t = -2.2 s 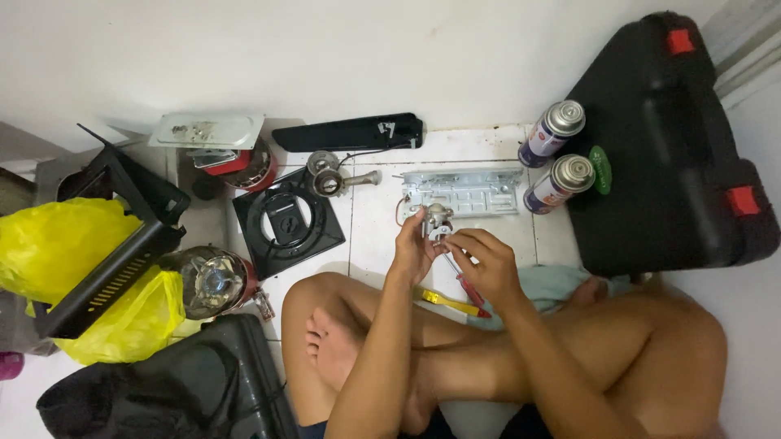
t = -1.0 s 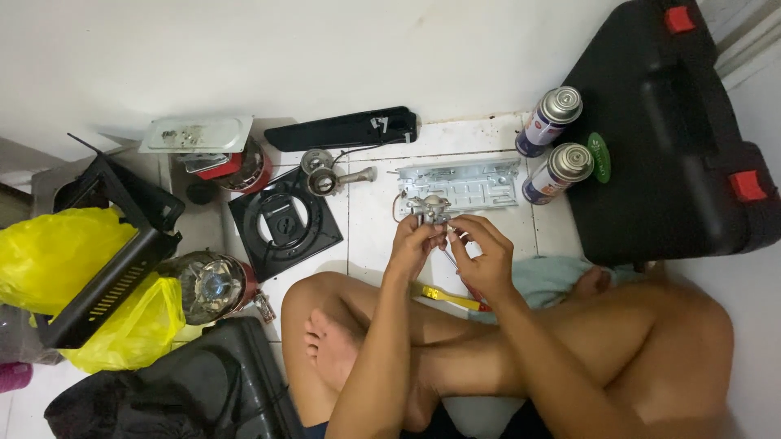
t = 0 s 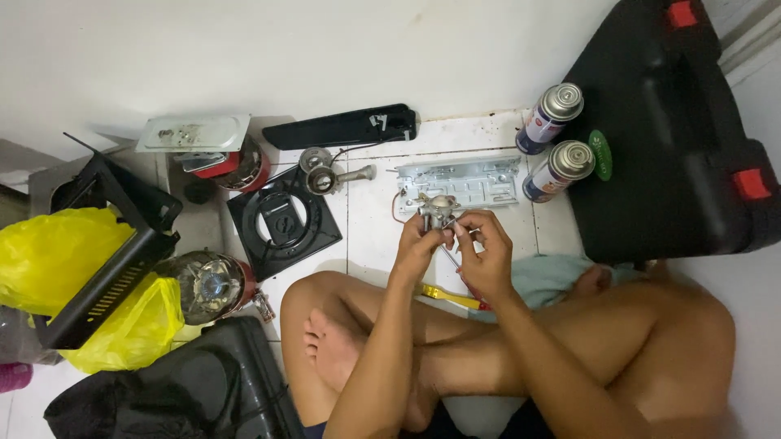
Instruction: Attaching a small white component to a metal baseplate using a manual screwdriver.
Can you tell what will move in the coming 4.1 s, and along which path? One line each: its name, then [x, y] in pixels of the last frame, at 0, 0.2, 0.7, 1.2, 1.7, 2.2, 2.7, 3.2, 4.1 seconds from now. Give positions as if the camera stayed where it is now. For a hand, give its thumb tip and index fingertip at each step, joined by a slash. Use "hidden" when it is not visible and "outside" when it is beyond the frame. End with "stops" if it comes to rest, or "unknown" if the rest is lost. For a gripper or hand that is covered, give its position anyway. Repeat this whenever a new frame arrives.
silver metal gas valve assembly: [437, 211] [437, 211] [440, 211] [440, 210] [442, 211] [441, 212] [437, 209] [436, 209] [415, 202]
left hand: [449, 231]/[447, 223] [445, 236]/[443, 224] [445, 241]/[446, 225] [434, 231]/[445, 214] [452, 234]/[448, 227] [458, 229]/[449, 235] [447, 223]/[444, 230] [443, 222]/[439, 227] [419, 208]/[413, 217]
right hand: [461, 224]/[458, 224] [460, 227]/[458, 227] [465, 224]/[461, 225] [468, 223]/[462, 226] [467, 224]/[463, 225] [466, 225]/[462, 229] [463, 226]/[458, 227] [457, 226]/[458, 228] [495, 210]/[491, 207]

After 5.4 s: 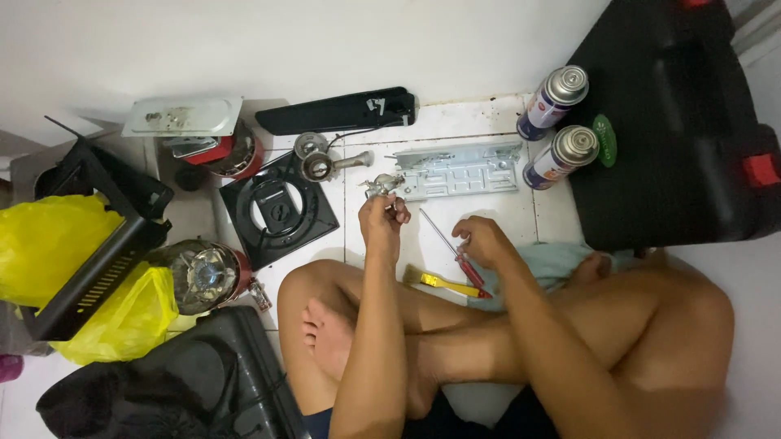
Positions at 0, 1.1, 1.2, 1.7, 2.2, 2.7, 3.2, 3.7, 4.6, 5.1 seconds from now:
silver metal gas valve assembly: [383, 188] [421, 195] [426, 197] [437, 202] [434, 202] [437, 209] [440, 213] [435, 216] [483, 211] [491, 207]
red-handled screwdriver: [458, 254] [458, 254] [458, 254] [458, 254] [458, 254] [458, 254] [458, 254] [458, 254] [430, 246] [444, 224]
left hand: [394, 192]/[388, 200] [423, 200]/[420, 208] [428, 202]/[422, 210] [434, 205]/[430, 212] [429, 200]/[428, 209] [429, 193]/[441, 206] [430, 192]/[440, 207] [423, 196]/[433, 204] [430, 212]/[424, 205] [503, 220]/[487, 199]
right hand: [462, 249]/[455, 238] [461, 215]/[463, 209] [454, 217]/[457, 209] [455, 211]/[456, 203] [457, 212]/[454, 205] [452, 219]/[446, 213] [452, 221]/[450, 224] [448, 227]/[444, 227] [498, 192]/[495, 188] [525, 181]/[523, 180]

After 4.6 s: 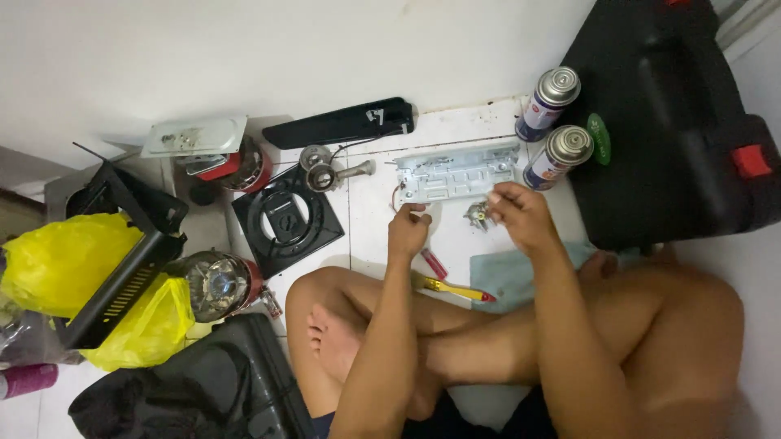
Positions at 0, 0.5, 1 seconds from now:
silver metal gas valve assembly: [478, 216] [488, 212] [464, 209]
red-handled screwdriver: [425, 251] [427, 230] [427, 230]
left hand: [429, 219]/[424, 211] [501, 224]/[486, 204] [460, 217]/[462, 195]
right hand: [492, 196]/[490, 193] [518, 185]/[516, 184] [519, 193]/[518, 187]

